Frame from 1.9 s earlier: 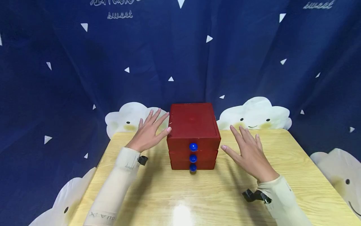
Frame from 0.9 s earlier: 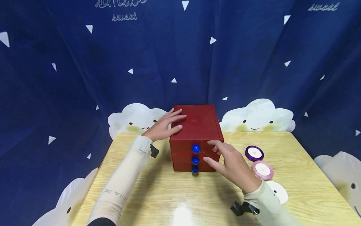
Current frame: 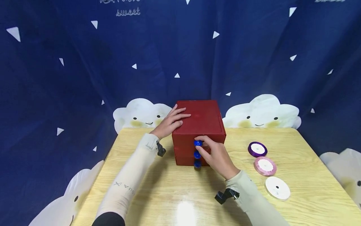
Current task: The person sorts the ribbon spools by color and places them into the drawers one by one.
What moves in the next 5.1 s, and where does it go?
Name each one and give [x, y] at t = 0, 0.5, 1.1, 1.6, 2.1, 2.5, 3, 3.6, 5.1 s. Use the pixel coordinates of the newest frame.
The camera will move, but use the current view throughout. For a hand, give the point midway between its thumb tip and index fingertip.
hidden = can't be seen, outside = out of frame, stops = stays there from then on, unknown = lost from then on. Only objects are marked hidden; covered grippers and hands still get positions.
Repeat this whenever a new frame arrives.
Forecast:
red top drawer with blue knob: [199, 141] [199, 141] [200, 141] [203, 144] [202, 147] [202, 147] [203, 150] [203, 151] [204, 159]
right hand: [196, 144] [197, 143] [198, 144] [202, 147] [201, 151] [201, 152] [203, 157] [204, 161] [207, 177]

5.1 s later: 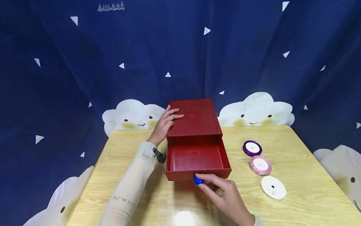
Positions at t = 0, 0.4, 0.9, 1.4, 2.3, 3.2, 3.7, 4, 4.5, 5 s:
right hand: [200, 182] [199, 187] [200, 191] [199, 192] [206, 191] [245, 192] [263, 188] [269, 187] [267, 186] [266, 188]

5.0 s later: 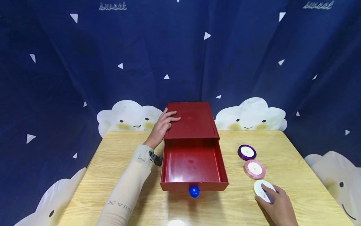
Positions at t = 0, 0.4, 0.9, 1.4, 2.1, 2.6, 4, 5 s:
white ribbon spool: [265, 191] [265, 191] [266, 188] [261, 181] [255, 166] [246, 155] [210, 150] [196, 157]
right hand: [261, 191] [260, 191] [262, 188] [258, 182] [251, 167] [243, 158] [210, 155] [198, 163]

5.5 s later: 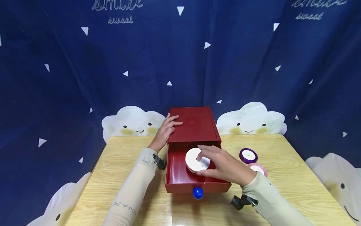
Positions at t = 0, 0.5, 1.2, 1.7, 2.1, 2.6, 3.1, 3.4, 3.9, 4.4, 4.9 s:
right hand: [200, 168] [197, 169] [197, 165] [206, 161] [211, 174] [207, 191] [202, 196] [201, 196] stops

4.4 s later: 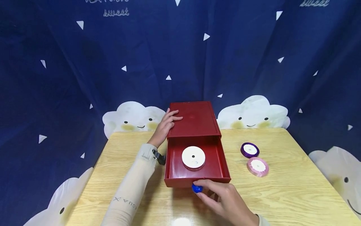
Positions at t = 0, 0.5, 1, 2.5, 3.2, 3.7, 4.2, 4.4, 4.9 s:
red top drawer with blue knob: [196, 165] [196, 165] [197, 163] [195, 155] [195, 152] [196, 151] [195, 148] stops
right hand: [197, 191] [197, 191] [197, 185] [196, 167] [196, 160] [196, 157] [196, 152] [196, 150] [195, 149]

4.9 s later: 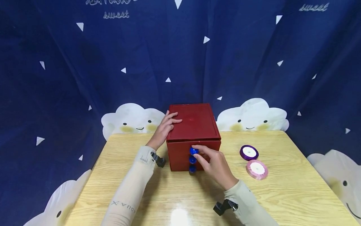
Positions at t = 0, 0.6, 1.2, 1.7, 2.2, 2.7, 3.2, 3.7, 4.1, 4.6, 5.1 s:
right hand: [194, 151] [195, 149] [195, 148] [195, 149] [196, 150] [200, 156] [198, 159] [195, 160] stops

